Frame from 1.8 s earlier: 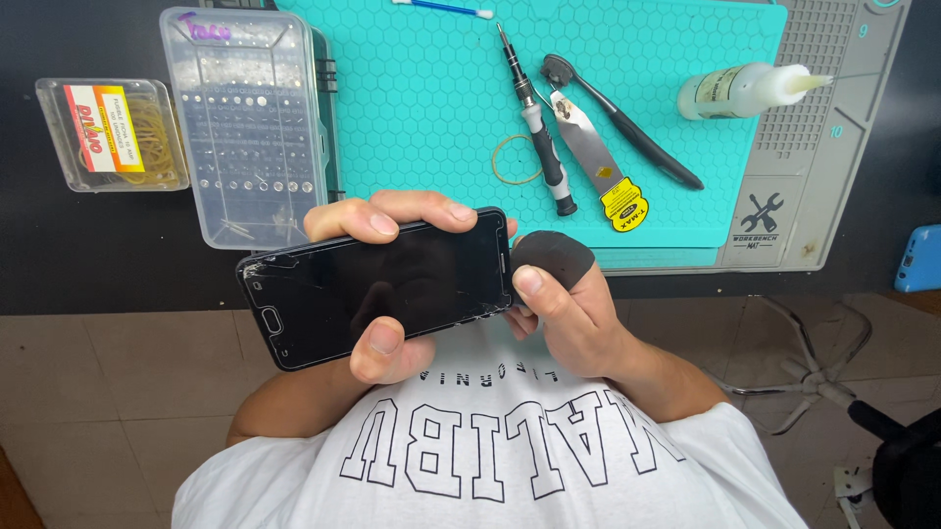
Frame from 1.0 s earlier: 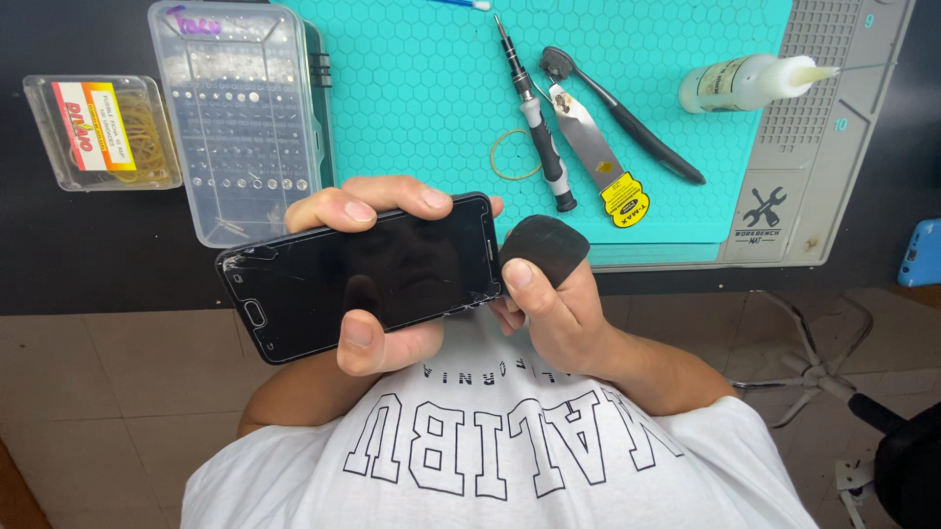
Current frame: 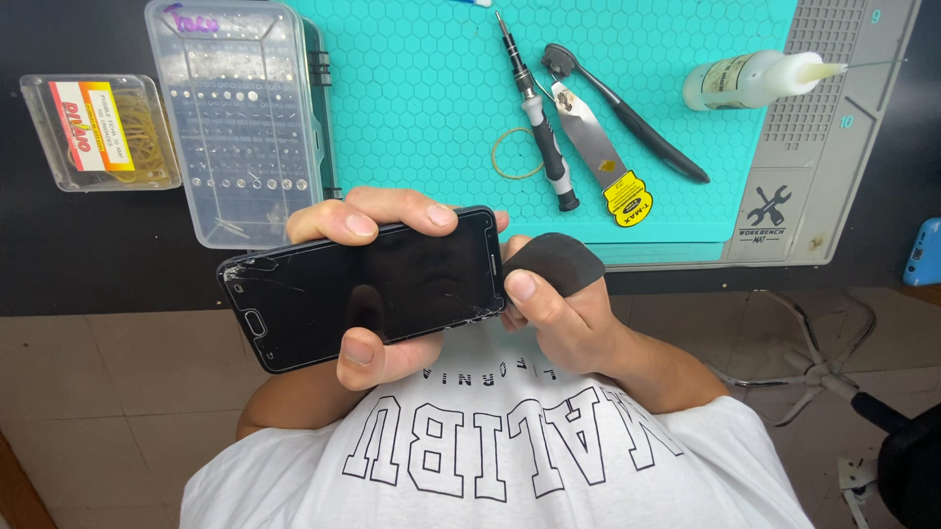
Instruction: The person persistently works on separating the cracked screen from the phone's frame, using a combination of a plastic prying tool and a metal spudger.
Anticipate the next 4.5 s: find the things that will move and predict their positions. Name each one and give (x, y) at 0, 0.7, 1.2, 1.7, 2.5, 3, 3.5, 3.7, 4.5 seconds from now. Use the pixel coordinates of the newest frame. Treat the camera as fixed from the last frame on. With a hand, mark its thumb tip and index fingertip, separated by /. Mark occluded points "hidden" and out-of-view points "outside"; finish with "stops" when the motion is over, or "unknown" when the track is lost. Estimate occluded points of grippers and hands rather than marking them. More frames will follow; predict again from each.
black phone with cracked screen: (365, 289) (361, 293) (369, 289) (371, 289) (367, 292) (371, 288) (367, 276) (370, 276) (389, 278)
thin black prying card: (554, 264) (551, 258) (559, 262) (556, 257) (552, 261) (552, 250) (553, 254) (554, 253) (559, 235)
left hand: (358, 333)/(363, 240) (357, 343)/(356, 247) (367, 330)/(367, 243) (374, 327)/(364, 242) (362, 333)/(365, 246) (379, 328)/(368, 240) (382, 328)/(355, 227) (379, 346)/(352, 226) (443, 396)/(346, 262)
right hand: (514, 280)/(525, 327) (510, 272)/(525, 315) (519, 268)/(527, 312) (515, 262)/(520, 300) (510, 272)/(518, 310) (511, 255)/(521, 301) (512, 269)/(521, 301) (514, 267)/(516, 293) (515, 243)/(502, 277)

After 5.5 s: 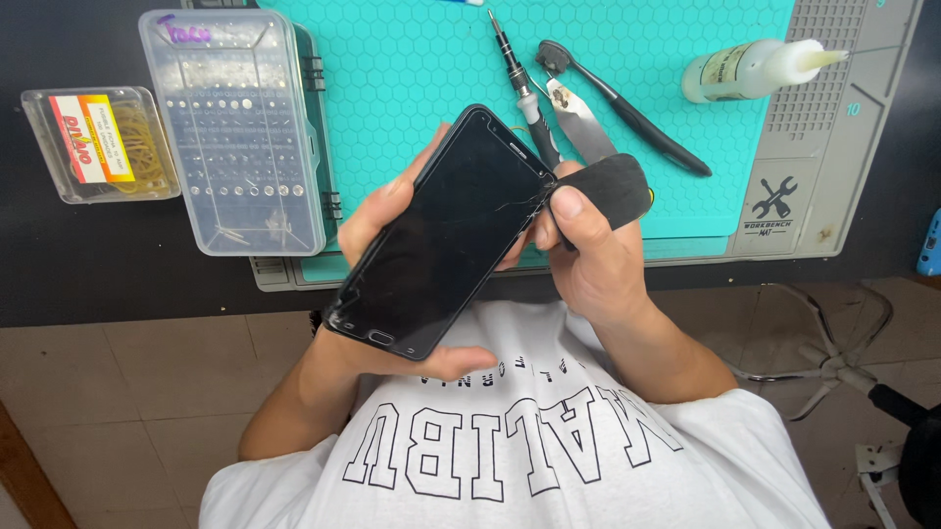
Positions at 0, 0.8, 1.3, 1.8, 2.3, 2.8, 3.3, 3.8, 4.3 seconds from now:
black phone with cracked screen: (441, 235) (427, 330) (424, 324) (435, 328) (433, 332) (431, 326) (423, 324) (415, 317) (416, 304)
thin black prying card: (601, 193) (542, 244) (533, 267) (538, 264) (547, 279) (536, 291) (531, 307) (521, 325) (525, 326)
left hand: (487, 371)/(403, 193) (391, 358)/(408, 275) (422, 310)/(391, 256) (433, 317)/(408, 264) (423, 323)/(398, 264) (416, 321)/(394, 272) (415, 320)/(395, 266) (411, 313)/(385, 252) (342, 247)/(400, 230)
right hand: (557, 202)/(543, 246) (478, 278)/(505, 317) (475, 281)/(492, 318) (486, 277)/(505, 332) (494, 289)/(523, 321) (478, 310)/(523, 321) (478, 310)/(518, 323) (474, 329)/(511, 342) (480, 335)/(520, 352)

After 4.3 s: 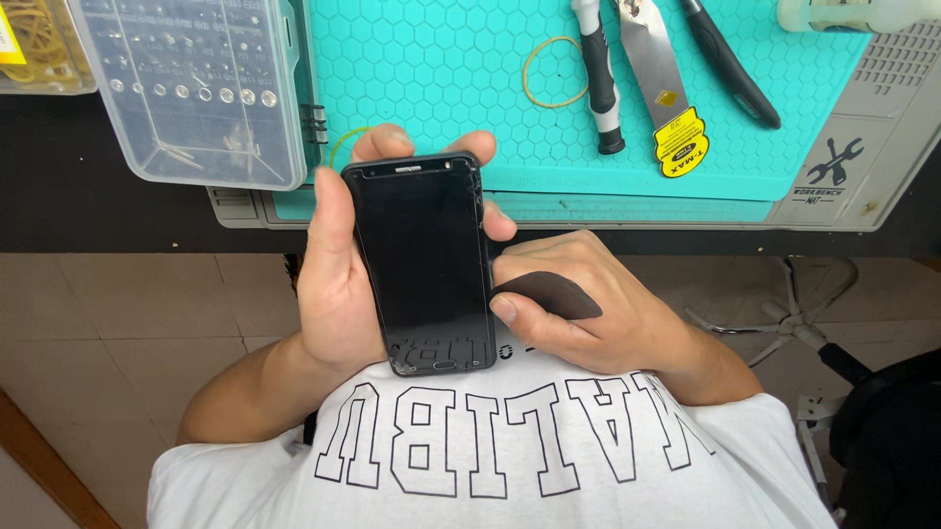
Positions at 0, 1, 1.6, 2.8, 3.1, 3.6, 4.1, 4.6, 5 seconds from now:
black phone with cracked screen: (422, 262) (419, 207) (433, 195) (421, 193) (425, 187) (396, 83) (365, 119) (497, 138) (532, 105)
thin black prying card: (550, 294) (576, 265) (589, 254) (622, 239) (609, 258) (609, 193) (458, 23) stops
left hand: (328, 181)/(405, 164) (291, 93)/(409, 48) (299, 90)/(417, 38) (319, 50)/(430, 40) (330, 41)/outside outside outside (464, 74)/outside (499, 275)/(516, 59)
right hand: (497, 303)/(538, 321) (519, 304)/(562, 349) (542, 300)/(576, 349) (585, 280)/(594, 363) (552, 321)/(574, 378) (587, 236)/(616, 208) (717, 134)/(674, 86) (531, 326)/(469, 94) (521, 301)/(531, 34)

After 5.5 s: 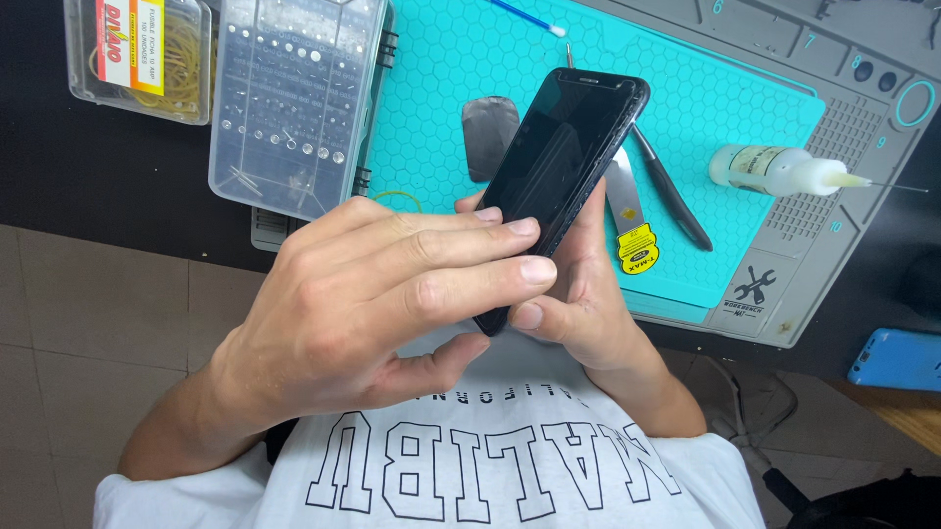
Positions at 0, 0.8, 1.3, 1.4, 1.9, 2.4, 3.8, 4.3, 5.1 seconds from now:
black phone with cracked screen: (556, 188) (583, 194) (590, 204) (589, 204) (571, 206) (555, 224) (488, 235) (482, 210) (395, 214)
left hand: (498, 321)/(534, 280) (471, 303)/(518, 301) (475, 309)/(515, 294) (472, 319)/(518, 290) (457, 312)/(514, 286) (491, 321)/(528, 320) (506, 322)/(442, 128) (501, 287)/(421, 90) (177, 166)/(384, 152)
right hand: (520, 317)/(544, 163) (508, 313)/(544, 197) (508, 309)/(524, 195) (506, 305)/(539, 196) (506, 314)/(516, 211) (520, 330)/(498, 214) (490, 355)/(467, 203) (498, 323)/(481, 224) (568, 214)/(565, 232)

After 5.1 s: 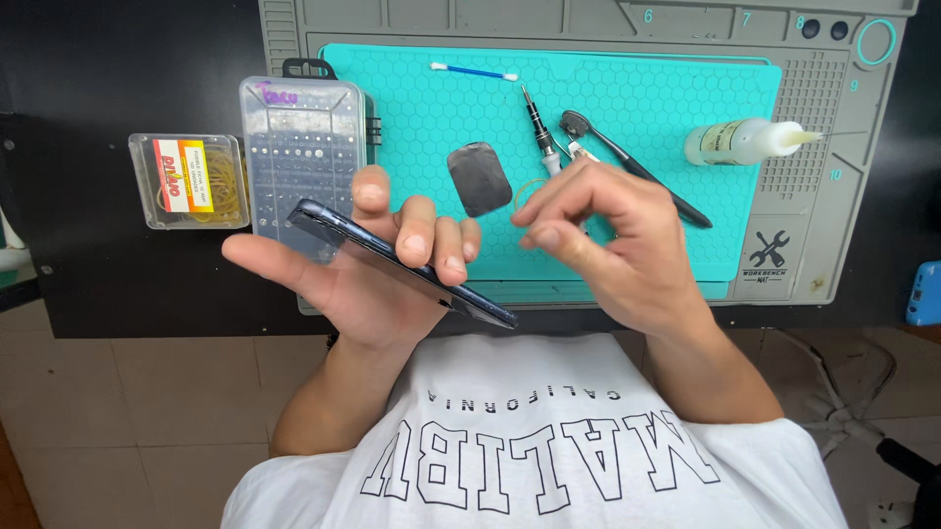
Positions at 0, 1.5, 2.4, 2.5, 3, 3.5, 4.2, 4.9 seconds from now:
black phone with cracked screen: (401, 264) (419, 264) (476, 203) (475, 202) (471, 208) (479, 197) (485, 190) (480, 198)
thin black prying card: (479, 178) hidden (578, 275) (583, 273) (599, 268) (607, 280) (618, 295) (574, 294)
left hand: (233, 266)/(378, 221) (257, 267)/(373, 238) (508, 245)/(505, 245) (502, 233)/(508, 245) (498, 229)/(503, 247) (515, 228)/(509, 241) (530, 222)/(514, 233) (518, 224)/(509, 242)
right hand: (540, 232)/(548, 246) (491, 321)/(482, 258) (524, 266)/(532, 239) (527, 269)/(532, 241) (540, 278)/(543, 253) (588, 259)/(617, 235) (577, 272)/(596, 284) (562, 272)/(573, 279)

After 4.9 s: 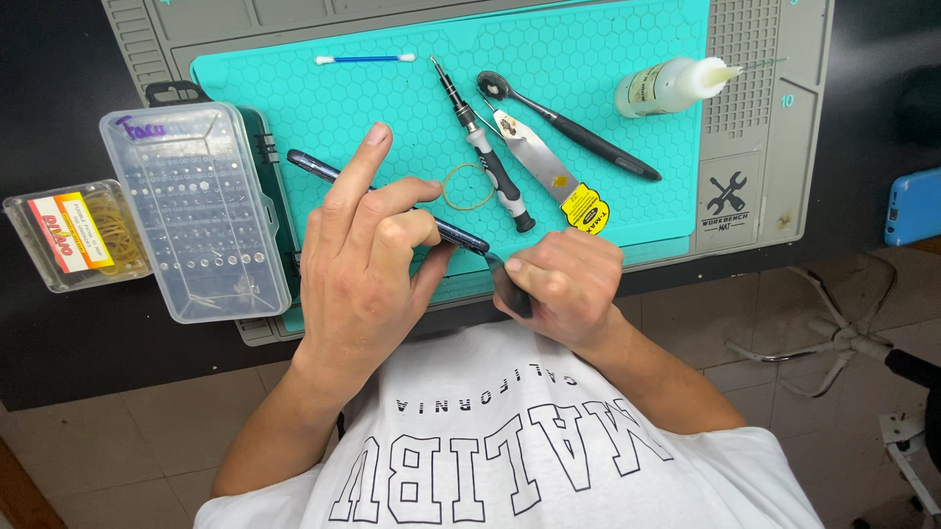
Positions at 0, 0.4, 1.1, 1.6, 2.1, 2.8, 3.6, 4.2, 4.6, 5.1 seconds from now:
black phone with cracked screen: (388, 203) (387, 214) (412, 236) (412, 215) (423, 202) (419, 203) (419, 365) (408, 373) (411, 374) (396, 370)
thin black prying card: (510, 287) (501, 272) (506, 268) (480, 197) (532, 201) (533, 212) (504, 296) (523, 303) (534, 281) (522, 235)
left hand: (441, 220)/(425, 246) (432, 230)/(420, 253) (432, 249)/(389, 269) (477, 244)/(404, 163) (476, 238)/(390, 156) (477, 234)/(373, 161) (394, 336)/(391, 299) (361, 357)/(369, 321) (389, 356)/(380, 322) (375, 358)/(364, 317)
right hand: (507, 259)/(510, 268) (497, 252)/(500, 267) (486, 262)/(506, 265) (480, 232)/(500, 242) (503, 220)/(509, 236) (492, 217)/(495, 247) (461, 309)/(492, 342) (475, 320)/(492, 344) (495, 291)/(481, 266) (452, 261)/(491, 266)

